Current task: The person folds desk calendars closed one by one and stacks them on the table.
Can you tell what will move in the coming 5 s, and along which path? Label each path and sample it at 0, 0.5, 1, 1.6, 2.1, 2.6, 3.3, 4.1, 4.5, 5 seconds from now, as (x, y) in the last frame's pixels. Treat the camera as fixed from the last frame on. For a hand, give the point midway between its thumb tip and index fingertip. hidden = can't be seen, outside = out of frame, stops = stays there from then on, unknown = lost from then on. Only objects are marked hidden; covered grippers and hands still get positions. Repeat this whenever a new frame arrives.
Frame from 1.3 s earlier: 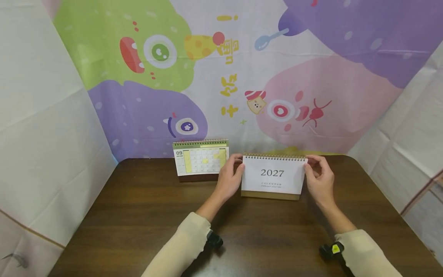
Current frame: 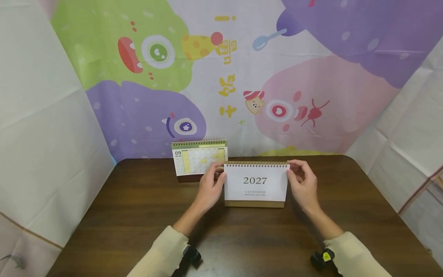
white 2027 desk calendar: (255, 184) (248, 186) (244, 188) (244, 189) (244, 189) (244, 189) (245, 187) stops
left hand: (223, 167) (217, 169) (213, 172) (209, 171) (210, 176) (211, 176) (212, 175) stops
right hand: (282, 165) (276, 167) (271, 168) (276, 168) (272, 172) (272, 172) (273, 170) (272, 166) stops

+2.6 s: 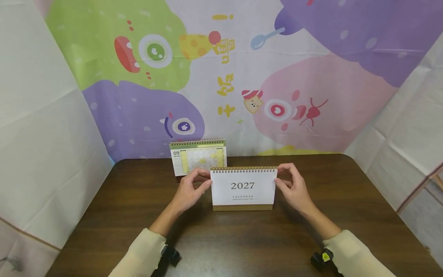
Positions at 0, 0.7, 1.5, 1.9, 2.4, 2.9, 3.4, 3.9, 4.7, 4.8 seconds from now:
white 2027 desk calendar: (243, 189) (244, 187) (246, 187) (246, 185) (245, 185) (247, 192) (249, 198) (250, 203) stops
left hand: (210, 176) (210, 175) (212, 173) (213, 171) (213, 174) (215, 178) (217, 182) (217, 187) stops
right hand: (271, 172) (272, 170) (271, 166) (270, 163) (271, 166) (271, 171) (270, 176) (269, 182) (266, 186) (266, 185)

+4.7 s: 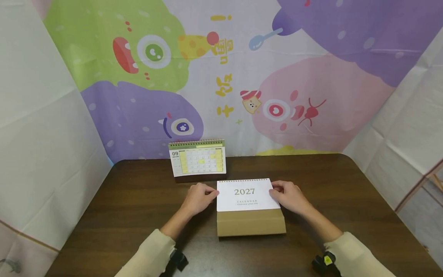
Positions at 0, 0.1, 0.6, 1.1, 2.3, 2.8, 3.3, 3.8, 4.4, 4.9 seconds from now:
left hand: (217, 190) (217, 191) (215, 191) (222, 184) (237, 200) (239, 201) (239, 203) (238, 205) (239, 205) (235, 202)
right hand: (265, 186) (265, 186) (265, 186) (261, 180) (243, 199) (242, 202) (241, 204) (240, 205) (241, 205) (244, 201)

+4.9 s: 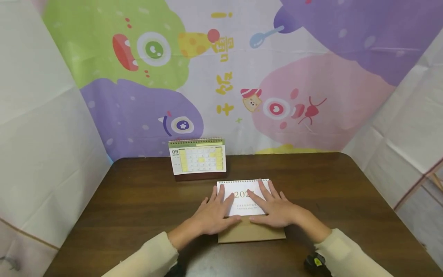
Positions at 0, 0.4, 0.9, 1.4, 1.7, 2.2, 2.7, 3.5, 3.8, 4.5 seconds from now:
white 2027 desk calendar: (248, 210) (249, 210) (249, 210) (249, 210) (249, 210) (249, 210) (250, 206) (250, 205) (250, 205) (263, 200)
left hand: (234, 201) (226, 192) (220, 182) (219, 186) (221, 188) (224, 188) (226, 190) (228, 199) (227, 200) (241, 195)
right hand: (244, 199) (251, 191) (259, 181) (260, 184) (258, 186) (258, 185) (259, 183) (258, 191) (258, 192) (268, 188)

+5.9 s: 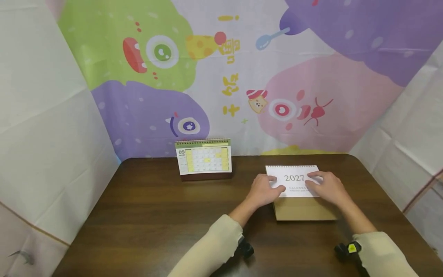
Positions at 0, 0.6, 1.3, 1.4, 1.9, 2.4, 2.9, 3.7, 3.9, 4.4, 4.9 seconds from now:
left hand: (275, 181) (279, 179) (282, 180) (282, 180) (281, 181) (280, 181) (278, 174) (264, 172) (261, 172) (249, 174) (238, 174)
right hand: (300, 177) (305, 173) (307, 174) (306, 174) (305, 175) (305, 175) (305, 168) (294, 164) (290, 164) (282, 162) (271, 162)

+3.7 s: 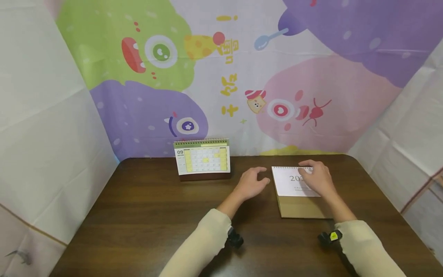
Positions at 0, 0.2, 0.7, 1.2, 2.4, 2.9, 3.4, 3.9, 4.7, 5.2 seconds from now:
left hand: (263, 172) (260, 173) (247, 174) (236, 174) (213, 171) (200, 163) (188, 158) (180, 155) stops
right hand: (293, 165) (289, 164) (280, 163) (270, 162) (248, 160) (243, 155) (238, 149) (233, 149) (228, 149) (226, 150)

